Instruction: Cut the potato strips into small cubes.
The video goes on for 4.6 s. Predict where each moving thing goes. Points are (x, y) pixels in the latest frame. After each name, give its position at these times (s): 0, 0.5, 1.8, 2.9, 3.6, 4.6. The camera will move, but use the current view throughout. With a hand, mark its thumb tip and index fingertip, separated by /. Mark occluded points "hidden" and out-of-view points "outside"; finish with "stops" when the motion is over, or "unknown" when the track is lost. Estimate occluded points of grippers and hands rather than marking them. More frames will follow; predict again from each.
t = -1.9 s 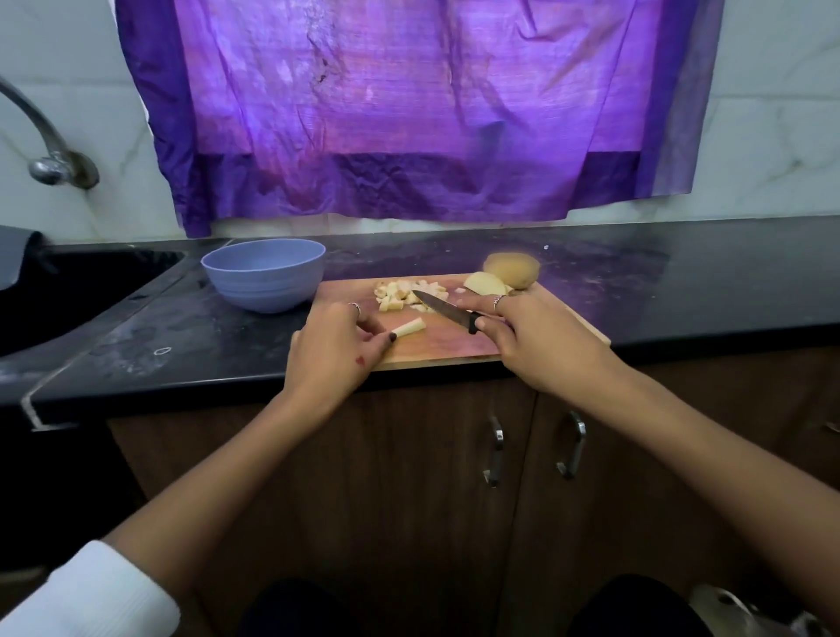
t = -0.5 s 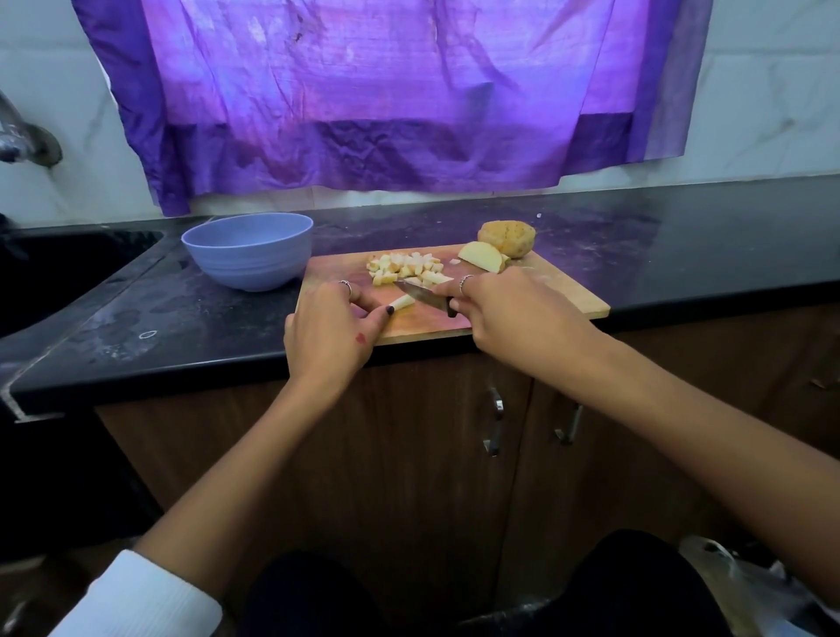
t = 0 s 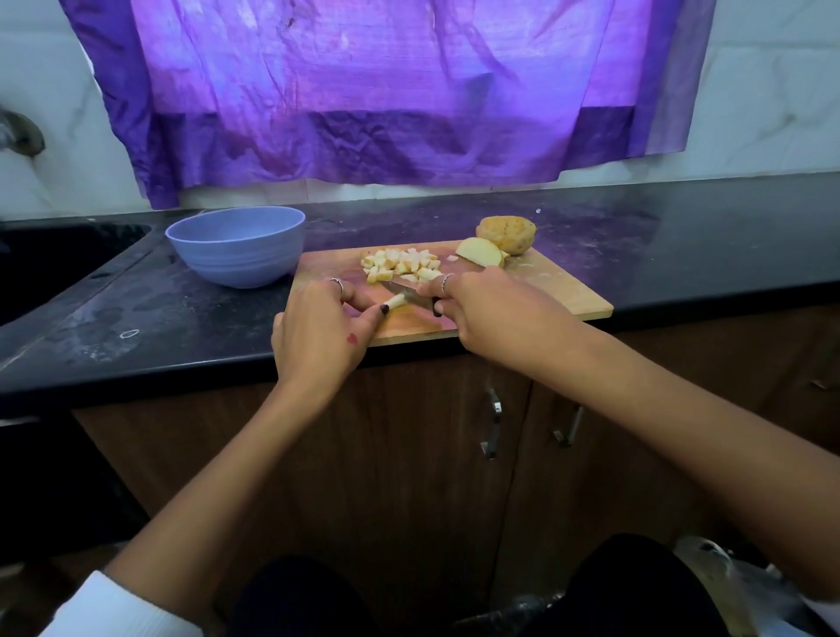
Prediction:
small black-handled knife: (425, 301) (427, 298) (404, 300) (422, 297) (409, 304) (402, 302)
short potato strip: (394, 302) (393, 301) (388, 303) hidden (376, 309) (377, 305)
left hand: (389, 300)/(377, 312) (388, 300)/(371, 318) (388, 299)/(376, 317) (385, 294)/(367, 318) (364, 306)/(359, 306) (375, 297)/(373, 303)
right hand: (432, 299)/(417, 285) (435, 301)/(414, 273) (405, 297)/(395, 282) (431, 304)/(413, 282) (416, 304)/(396, 280) (412, 303)/(394, 285)

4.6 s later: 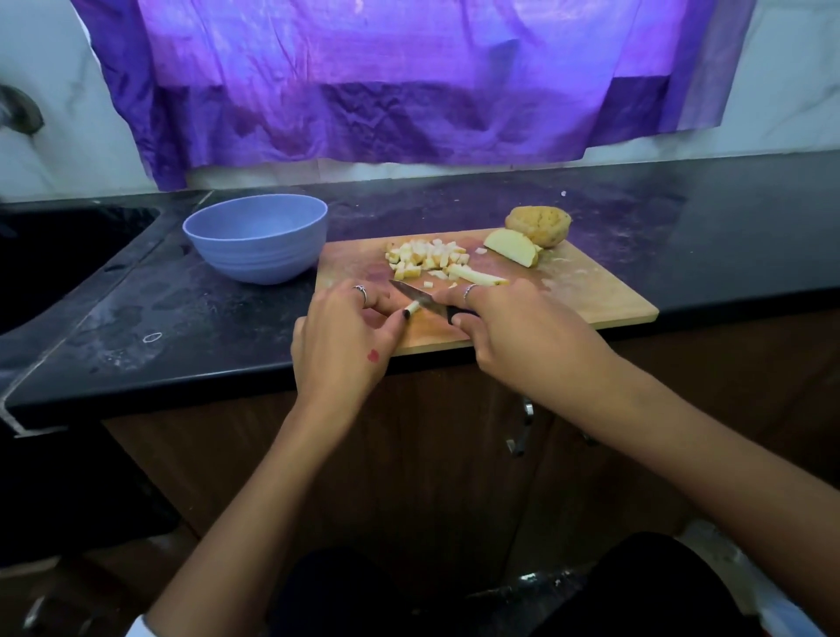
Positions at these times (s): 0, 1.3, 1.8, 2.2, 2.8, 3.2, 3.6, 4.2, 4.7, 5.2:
small black-handled knife: (438, 307) (427, 301) (452, 314) (458, 305) (450, 318) (486, 280) (472, 305) (473, 285) (543, 229) (560, 237)
long potato strip: (475, 276) (475, 276) (475, 276) (475, 276) (475, 276) (475, 276) (475, 276) (475, 276) (490, 273) (462, 290)
left hand: (408, 301)/(406, 306) (400, 301)/(395, 317) (404, 299)/(393, 314) (421, 294)/(410, 298) (414, 293)/(409, 295) (426, 293)/(413, 293) (413, 254)/(399, 261) (363, 213)/(385, 250) (474, 247)/(479, 245) (499, 277)/(482, 279)
right hand: (451, 309)/(429, 288) (452, 310)/(423, 269) (463, 314)/(439, 281) (467, 305)/(444, 271) (453, 314)/(438, 292) (493, 282)/(482, 280) (478, 304)/(465, 297) (480, 292)/(491, 296) (560, 236)/(548, 223) (568, 251)/(562, 231)

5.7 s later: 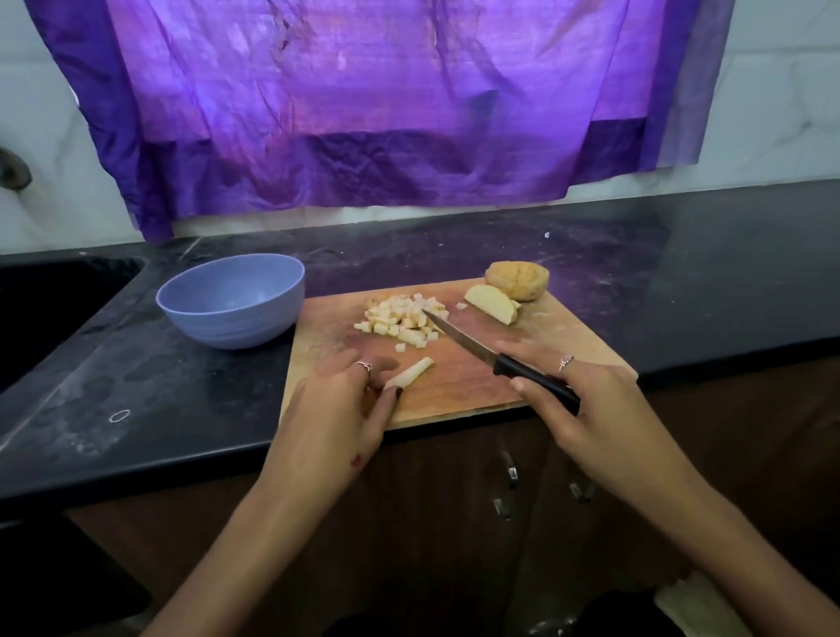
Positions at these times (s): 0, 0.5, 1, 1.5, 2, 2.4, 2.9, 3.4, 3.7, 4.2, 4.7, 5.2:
small black-handled knife: (497, 361) (479, 379) (470, 385) (483, 378) (474, 391) (475, 380) (460, 392) (455, 395) (442, 395) (447, 401) (438, 388) (418, 392)
left hand: (399, 380)/(400, 355) (391, 389)/(383, 388) (391, 386)/(389, 384) (390, 382)/(385, 385) (390, 382)/(385, 382) (392, 381)/(384, 381) (391, 384)/(380, 381) (393, 385)/(385, 385) stops
right hand: (511, 381)/(496, 349) (492, 386)/(478, 373) (479, 387)/(448, 349) (493, 386)/(466, 351) (480, 398)/(463, 392) (485, 391)/(457, 364) (465, 393)/(445, 376) (463, 405)/(440, 373) (442, 393)/(421, 363) (451, 408)/(429, 375) (440, 399)/(417, 351) (416, 397)/(402, 357)

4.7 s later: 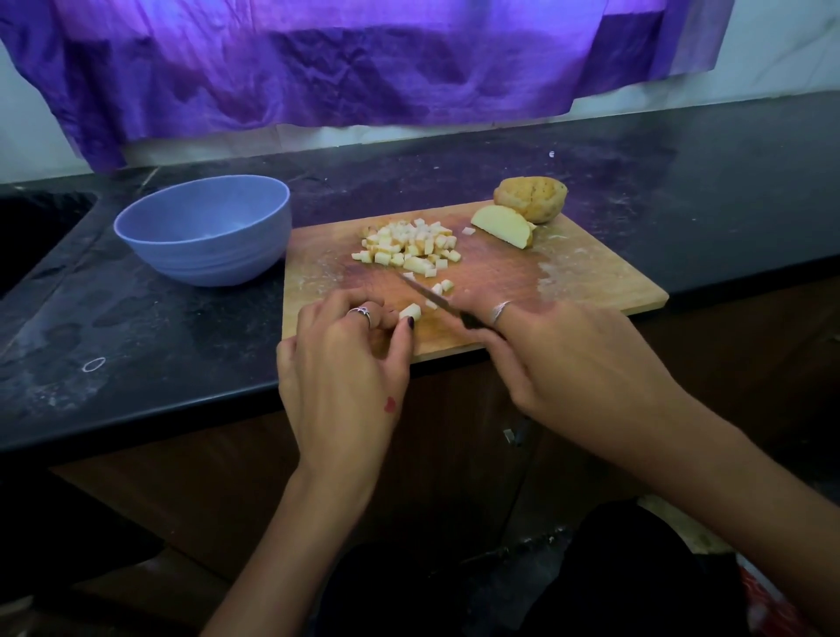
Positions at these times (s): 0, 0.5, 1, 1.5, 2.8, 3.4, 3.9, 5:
small black-handled knife: (462, 315) (439, 321) (455, 334) (439, 327) (442, 330) (429, 337) (516, 279) (494, 241)
left hand: (406, 317)/(396, 323) (404, 317)/(396, 323) (398, 320)/(395, 323) (401, 317)/(401, 321) (402, 315)/(403, 317) (391, 322)/(392, 329) (406, 281)/(396, 276) (343, 259)/(338, 223)
right hand: (465, 328)/(435, 275) (438, 326)/(418, 284) (458, 335)/(435, 297) (438, 326)/(422, 295) (445, 340)/(418, 297) (429, 335)/(414, 304) (536, 278)/(526, 264) (527, 231)/(514, 215)

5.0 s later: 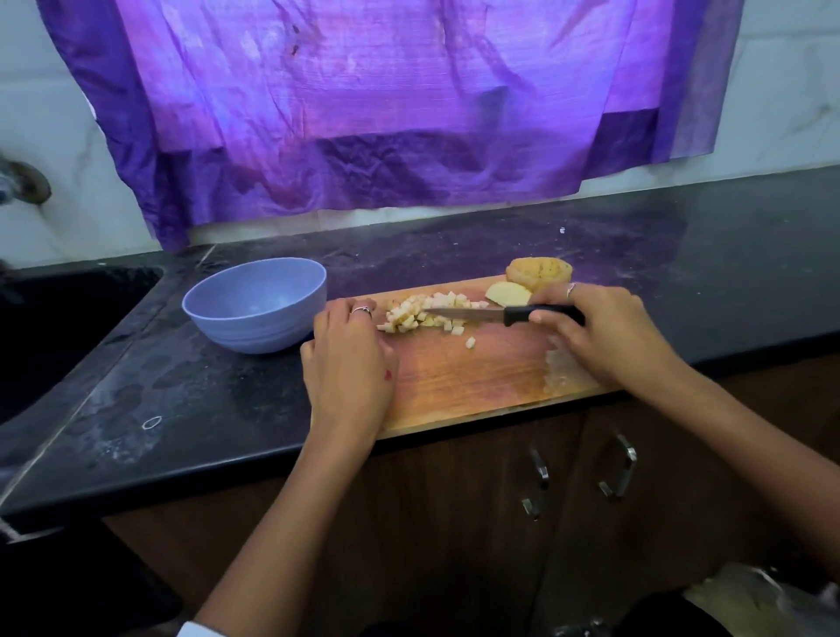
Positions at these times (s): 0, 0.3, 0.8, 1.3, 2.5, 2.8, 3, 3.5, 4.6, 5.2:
small black-handled knife: (504, 315) (447, 324) (521, 335) (497, 326) (599, 270) (599, 276) (594, 279) (588, 286) (464, 350) (449, 335)
thick potato slice: (508, 294) (508, 294) (508, 294) (508, 294) (500, 320) (503, 327) (493, 330) (452, 343) (438, 364) (437, 362)
left hand: (369, 331)/(366, 300) (358, 341)/(361, 312) (367, 338)/(370, 307) (381, 342)/(379, 304) (535, 325)/(520, 294) (531, 348)/(535, 328) (494, 346)/(514, 332) (453, 356)/(461, 326) (458, 366)/(412, 330) (460, 368)/(413, 334)
right hand: (533, 307)/(521, 293) (467, 310)/(463, 297) (549, 325)/(542, 313) (521, 323)/(516, 311) (623, 286)/(614, 293) (620, 287)/(610, 293) (619, 291)/(606, 296) (614, 297)/(602, 294) (470, 352)/(464, 323) (457, 329)/(439, 326)

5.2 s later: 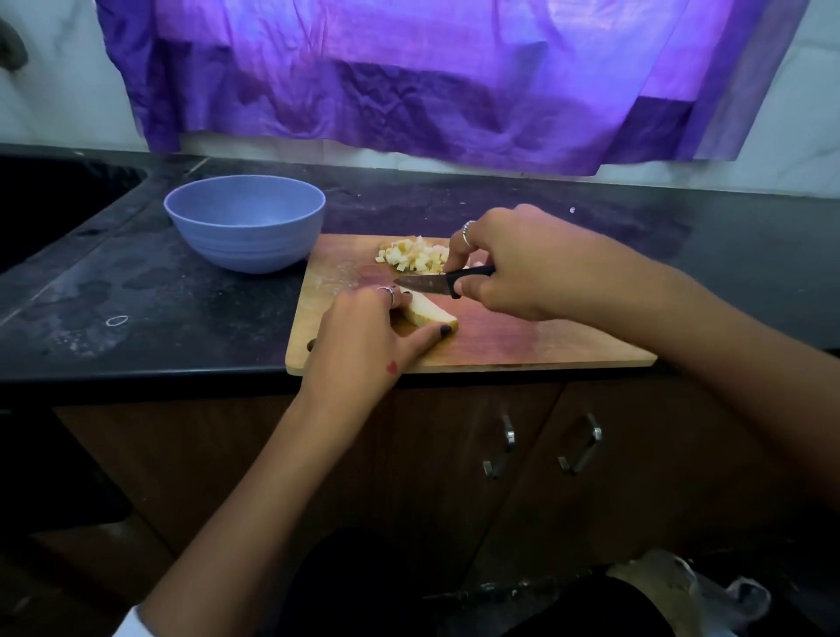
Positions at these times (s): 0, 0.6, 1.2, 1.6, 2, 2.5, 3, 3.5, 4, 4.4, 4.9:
small black-handled knife: (446, 282) (428, 280) (487, 314) (501, 348) (497, 317) (454, 309) (441, 283) (447, 287) (477, 295) (500, 311) (501, 349)
left hand: (450, 320)/(408, 278) (451, 320)/(410, 300) (442, 318)/(402, 290) (437, 316)/(402, 286) (444, 314)/(403, 277) (443, 309)/(402, 287) (443, 311)/(401, 285) (437, 317)/(410, 311) (439, 310)/(412, 304) (436, 309)/(407, 306) (427, 317)/(410, 298)
right hand: (456, 277)/(437, 271) (451, 268)/(436, 269) (512, 307)/(489, 305) (517, 354)/(484, 335) (496, 314)/(484, 266) (458, 305)/(442, 276) (447, 283)/(441, 278) (458, 277)/(451, 275) (482, 288)/(475, 281) (510, 305)/(499, 298) (510, 351)/(484, 327)

